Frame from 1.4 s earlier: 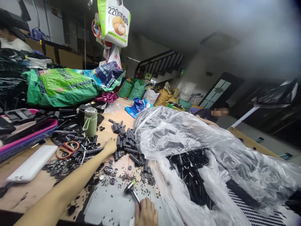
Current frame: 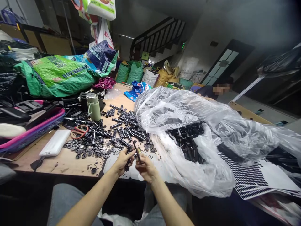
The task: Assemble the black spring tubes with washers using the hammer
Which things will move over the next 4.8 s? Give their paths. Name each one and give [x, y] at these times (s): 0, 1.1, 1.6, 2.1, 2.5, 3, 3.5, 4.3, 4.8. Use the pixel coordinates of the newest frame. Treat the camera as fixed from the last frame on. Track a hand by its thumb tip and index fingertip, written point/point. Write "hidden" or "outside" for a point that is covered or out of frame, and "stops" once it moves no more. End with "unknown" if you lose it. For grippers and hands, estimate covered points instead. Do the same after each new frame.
small hammer with black handle: [140, 159] [140, 159] [140, 159] [140, 159] [140, 159] [140, 159] [140, 159] [124, 173] [151, 164]
black ribbed spring piece: [127, 163] [120, 160] [120, 167] [122, 169] [123, 170] [124, 170] [129, 162] [128, 180] [128, 193]
smooth black tube piece: [137, 153] [137, 173] [129, 168] [127, 169] [127, 169] [127, 169] [131, 161] [130, 180] [129, 195]
left hand: [136, 151]/[135, 151] [119, 163]/[119, 159] [124, 152]/[127, 149] [126, 154]/[130, 152] [128, 155]/[130, 156] [129, 156]/[131, 157] [125, 167]/[131, 159] [132, 174]/[134, 161] [126, 145]/[123, 143]
right hand: [139, 157]/[139, 157] [133, 186]/[139, 160] [124, 188]/[133, 152] [122, 189]/[131, 152] [122, 189]/[131, 152] [124, 184]/[130, 154] [132, 173]/[136, 157] [131, 178]/[131, 183] [154, 166]/[156, 170]

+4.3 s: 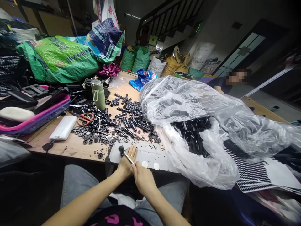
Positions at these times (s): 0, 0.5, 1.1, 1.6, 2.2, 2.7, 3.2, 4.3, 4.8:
small hammer with black handle: [132, 163] [157, 155] [160, 163] [160, 163] [160, 163] [160, 163] [160, 163] [129, 162] [150, 153]
black ribbed spring piece: [133, 166] [132, 178] hidden hidden hidden hidden hidden hidden hidden
smooth black tube piece: [134, 167] [133, 180] hidden hidden hidden hidden hidden hidden hidden
black ribbed spring piece: hidden hidden [132, 138] [130, 151] [137, 150] [131, 153] [131, 156] hidden [134, 165]
smooth black tube piece: hidden hidden hidden [171, 131] [142, 145] [134, 155] [133, 156] hidden [134, 165]
left hand: [136, 162]/[138, 150] [131, 134]/[129, 133] [134, 135]/[134, 128] [139, 139]/[138, 141] [140, 148]/[141, 146] [134, 139]/[138, 141] [136, 144]/[139, 144] [138, 161]/[142, 151] [127, 129]/[127, 124]
right hand: [136, 166]/[136, 170] [158, 157]/[160, 160] [182, 126]/[184, 125] [170, 131]/[169, 133] [146, 139]/[138, 146] [129, 170]/[138, 139] [129, 167]/[136, 141] [134, 161]/[133, 164] [153, 153]/[154, 158]

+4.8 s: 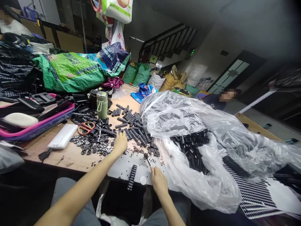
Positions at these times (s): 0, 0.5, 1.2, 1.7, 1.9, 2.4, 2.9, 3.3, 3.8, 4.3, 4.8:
small hammer with black handle: [150, 166] [158, 179] stops
black ribbed spring piece: hidden [122, 134] [130, 163] [135, 158] [128, 164] [121, 158] [124, 164] [125, 167] [126, 172] [125, 173] [134, 164]
smooth black tube piece: hidden hidden [158, 153] [139, 166] [138, 165] [130, 183] [135, 175] [132, 169] [129, 171] [128, 171] [136, 162]
left hand: [127, 140]/[127, 135] [123, 137]/[123, 132] [140, 151]/[139, 156] [142, 161]/[139, 163] [134, 151]/[137, 152] [118, 163]/[119, 159] [125, 149]/[129, 150] [131, 153]/[133, 151] [133, 155]/[134, 161] [134, 156]/[134, 162] [129, 169]/[136, 161]
right hand: [152, 167]/[152, 173] [173, 139]/[172, 139] [168, 158]/[164, 159] [134, 179]/[143, 150] [131, 181]/[140, 151] [128, 201]/[132, 165] [131, 196]/[140, 159] [128, 189]/[138, 155] [124, 190]/[134, 155] [122, 187]/[132, 156] [136, 174]/[141, 159]

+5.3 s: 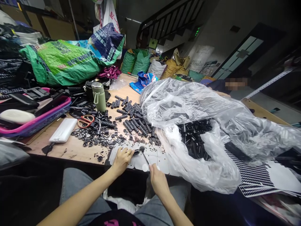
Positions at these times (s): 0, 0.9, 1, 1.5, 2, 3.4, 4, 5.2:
small hammer with black handle: [149, 165] [150, 160] [148, 162] [156, 168] [156, 168] [156, 168] [156, 168] [159, 172]
black ribbed spring piece: [134, 153] [131, 190] hidden hidden hidden hidden hidden hidden
smooth black tube piece: [135, 152] [131, 192] hidden hidden hidden hidden hidden hidden
black ribbed spring piece: hidden hidden hidden [129, 131] [127, 152] [135, 151] [128, 161] [131, 151]
smooth black tube piece: hidden hidden hidden hidden hidden [140, 150] [131, 162] [133, 150]
left hand: [128, 156]/[135, 151] [127, 134]/[132, 133] [127, 129]/[131, 129] [130, 133]/[131, 131] [134, 141]/[132, 145] [137, 151]/[138, 148] [133, 147]/[135, 147] [127, 157]/[133, 150]
right hand: [153, 165]/[152, 170] [152, 161]/[155, 166] [153, 158]/[154, 162] [168, 129]/[168, 128] [188, 139]/[188, 140] [141, 148]/[138, 147] [127, 176]/[135, 146] [140, 163]/[143, 152]

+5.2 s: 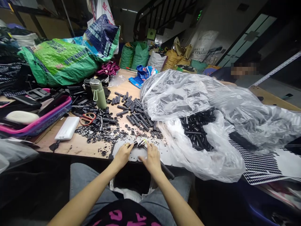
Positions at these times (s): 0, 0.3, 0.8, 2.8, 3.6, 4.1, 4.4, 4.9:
small hammer with black handle: [161, 164] [153, 147] [131, 153] [164, 159] stops
black ribbed spring piece: hidden hidden hidden hidden [131, 139] [130, 144] [134, 145] [131, 153]
left hand: [129, 151]/[135, 144] [127, 149]/[135, 145] [138, 156]/[140, 145] [118, 125]/[122, 112] [132, 135]/[135, 134] [138, 143]/[138, 143] [143, 144]/[138, 148] [137, 141]/[141, 141]
right hand: [142, 156]/[145, 146] [153, 150]/[152, 154] [132, 154]/[133, 153] [150, 125]/[150, 123] [168, 133]/[168, 131] [190, 127]/[187, 132] [140, 158]/[142, 145] [137, 167]/[145, 138]

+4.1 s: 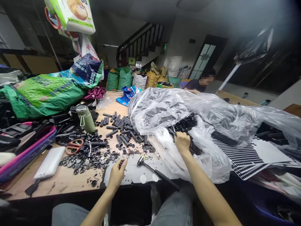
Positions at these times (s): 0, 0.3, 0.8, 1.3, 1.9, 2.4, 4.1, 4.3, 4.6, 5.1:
black ribbed spring piece: [121, 164] [124, 164] [123, 174] [123, 175] [122, 175] [130, 166] hidden hidden hidden hidden
smooth black tube piece: hidden [133, 168] [133, 169] [126, 173] [125, 173] [132, 164] hidden hidden hidden hidden
black ribbed spring piece: hidden hidden hidden hidden hidden hidden [119, 149] [120, 148] [124, 150] [127, 158]
smooth black tube piece: hidden hidden hidden hidden hidden hidden hidden hidden [170, 131] [134, 161]
left hand: [128, 161]/[129, 161] [133, 161]/[129, 166] [127, 159]/[131, 158] [125, 159]/[129, 161] [126, 159]/[128, 163] [127, 170]/[132, 163] [121, 139]/[120, 134] [122, 141]/[123, 141] [130, 149]/[130, 149] [136, 158]/[131, 159]
right hand: [173, 135]/[172, 140] [132, 177]/[132, 162] [130, 189]/[134, 154] [123, 197]/[126, 158] [122, 190]/[126, 157] [144, 170]/[146, 161] [174, 135]/[175, 134] [179, 133]/[179, 131] [169, 133]/[169, 136] [132, 178]/[131, 147]

